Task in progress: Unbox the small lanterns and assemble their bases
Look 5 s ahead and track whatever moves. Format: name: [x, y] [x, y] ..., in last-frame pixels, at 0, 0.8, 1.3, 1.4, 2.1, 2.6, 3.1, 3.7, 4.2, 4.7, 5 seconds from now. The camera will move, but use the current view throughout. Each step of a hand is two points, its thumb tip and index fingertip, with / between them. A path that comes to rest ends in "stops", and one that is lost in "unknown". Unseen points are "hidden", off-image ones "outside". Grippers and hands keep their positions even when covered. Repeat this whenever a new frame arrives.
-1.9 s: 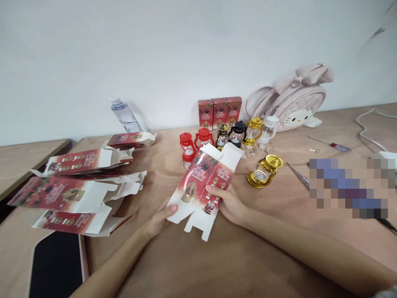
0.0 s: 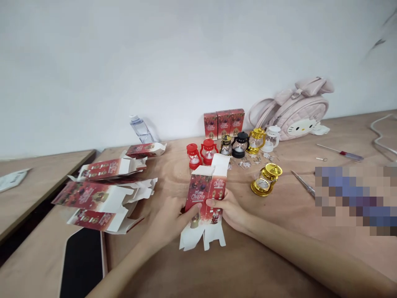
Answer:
red printed lantern carton: [205, 201] [118, 152] stops
gold mini lantern: [266, 179] [266, 179] [237, 197] [219, 203] [191, 189] [189, 189] [192, 193] [203, 205] [200, 200] [175, 187] [173, 189]
thin wire lantern handle: hidden hidden hidden hidden hidden [205, 180] [211, 181] hidden hidden [198, 184] [194, 203]
left hand: [202, 207]/[190, 220] [201, 204]/[196, 207] [203, 212]/[203, 197] [205, 225]/[207, 199] [195, 206]/[185, 194] [192, 202]/[182, 193] [188, 197]/[183, 196] [200, 212]/[193, 200] [195, 203]/[188, 197] [175, 192]/[168, 192] [179, 194]/[164, 190]
right hand: [206, 202]/[206, 192] [238, 191]/[232, 183] [232, 183]/[233, 185] [217, 188]/[219, 189] [207, 189]/[208, 194] [209, 186]/[209, 193] [217, 174]/[218, 181] [212, 179]/[220, 193] [215, 178]/[226, 191] [200, 198]/[200, 203] [196, 211]/[198, 204]

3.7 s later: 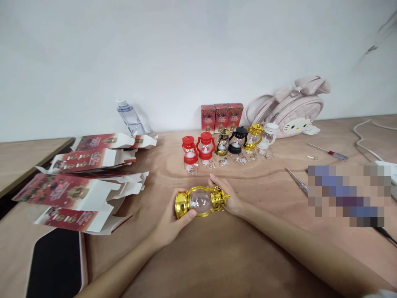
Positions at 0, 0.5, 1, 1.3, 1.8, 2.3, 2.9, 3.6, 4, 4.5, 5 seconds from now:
gold mini lantern: [200, 201] [197, 196] [170, 182] [167, 185] [173, 186] [176, 194] [170, 186] [180, 195] [179, 195] [180, 196] [172, 189]
thin wire lantern handle: hidden hidden [196, 179] [190, 199] [187, 209] stops
small white battery cover: hidden hidden hidden [154, 195] [174, 197] [177, 195] [180, 193] [192, 205] [191, 206] [192, 204] [193, 202]
left hand: [197, 209]/[188, 196] [192, 199]/[184, 193] [169, 187]/[161, 187] [174, 189]/[157, 185] [178, 193]/[177, 182] [177, 200]/[194, 192] [166, 198]/[181, 179] [181, 198]/[194, 191] [183, 197]/[196, 191] [180, 197]/[196, 190] [172, 192]/[180, 178]
right hand: [211, 173]/[218, 189] [213, 173]/[223, 186] [196, 194]/[195, 199] [191, 207]/[193, 200] [192, 214]/[189, 214] [195, 208]/[191, 212] [194, 202]/[197, 208] [196, 204]/[194, 205] [196, 205]/[194, 207] [197, 203]/[193, 205] [196, 195]/[198, 200]

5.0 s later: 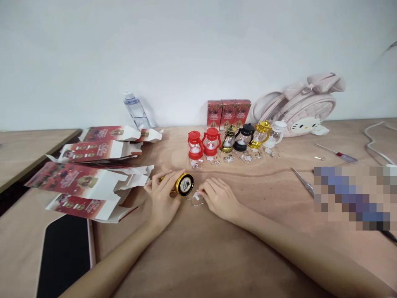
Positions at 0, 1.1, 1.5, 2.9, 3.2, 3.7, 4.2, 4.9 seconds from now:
left hand: [177, 186]/[185, 172] [181, 188]/[196, 178] [176, 187]/[195, 176] [174, 192]/[194, 176] [177, 190]/[195, 177] [175, 192]/[194, 177] stops
right hand: [201, 190]/[202, 195] [195, 194]/[194, 195] stops

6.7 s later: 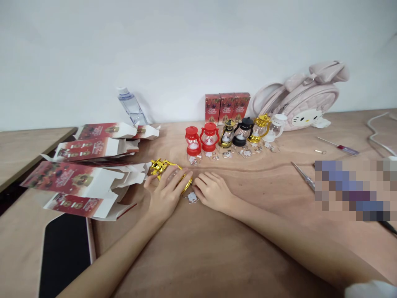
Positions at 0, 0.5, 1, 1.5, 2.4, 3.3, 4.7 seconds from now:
gold mini lantern: [169, 175] [172, 174] [168, 165] [166, 158] [180, 166] stops
left hand: [177, 182]/[193, 172] [181, 184]/[200, 173] [170, 170]/[172, 156] [167, 166]/[184, 162] [186, 194]/[195, 188] [205, 217]/[213, 218] [210, 220]/[207, 221]
right hand: [195, 185]/[196, 187] [194, 186]/[194, 186] [193, 186]/[193, 185] [207, 166]/[202, 169] [203, 196]/[206, 191] [204, 183]/[207, 182] [204, 99]/[198, 96]

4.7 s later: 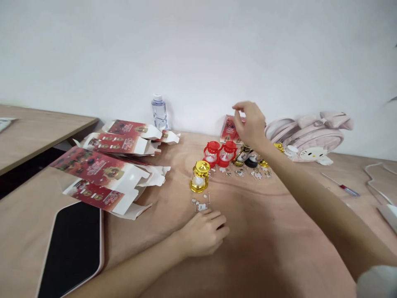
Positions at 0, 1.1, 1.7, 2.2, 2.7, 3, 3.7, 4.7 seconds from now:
red printed lantern carton: [230, 127] [227, 220] [211, 216] [207, 207] [207, 206] [211, 210] [201, 200] [219, 244]
black mini lantern: hidden hidden hidden hidden hidden hidden [259, 186] [282, 194]
left hand: [222, 236]/[220, 236] [223, 237]/[216, 199] [204, 214]/[200, 194] [199, 204]/[192, 190] [200, 201]/[193, 190] [203, 208]/[195, 191] [196, 197]/[194, 192] [209, 207]/[205, 209]
right hand: [235, 121]/[229, 117] [267, 216]/[249, 200] [263, 198]/[242, 202] [251, 207]/[242, 210] [242, 212]/[239, 196] [241, 212]/[236, 213] [294, 175]/[286, 176] [293, 193]/[284, 191]

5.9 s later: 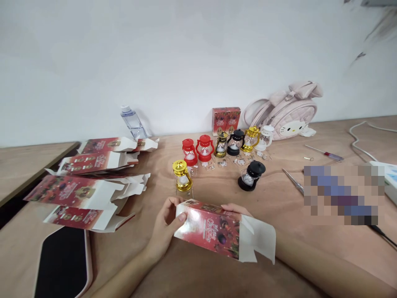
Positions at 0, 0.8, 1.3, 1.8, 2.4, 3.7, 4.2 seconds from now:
red printed lantern carton: [212, 230] [216, 221] [219, 230] [221, 237] [220, 247] [217, 223] hidden
left hand: [186, 212]/[179, 210] [187, 217]/[178, 210] [191, 226]/[184, 226] [192, 222]/[191, 215] [191, 244]/[188, 217] [183, 227]/[155, 222] unknown
right hand: [218, 202]/[203, 210] [225, 203]/[208, 203] [228, 212]/[207, 206] [237, 232]/[203, 212] [235, 251]/[205, 221] [229, 198]/[204, 234] [231, 222]/[204, 229]

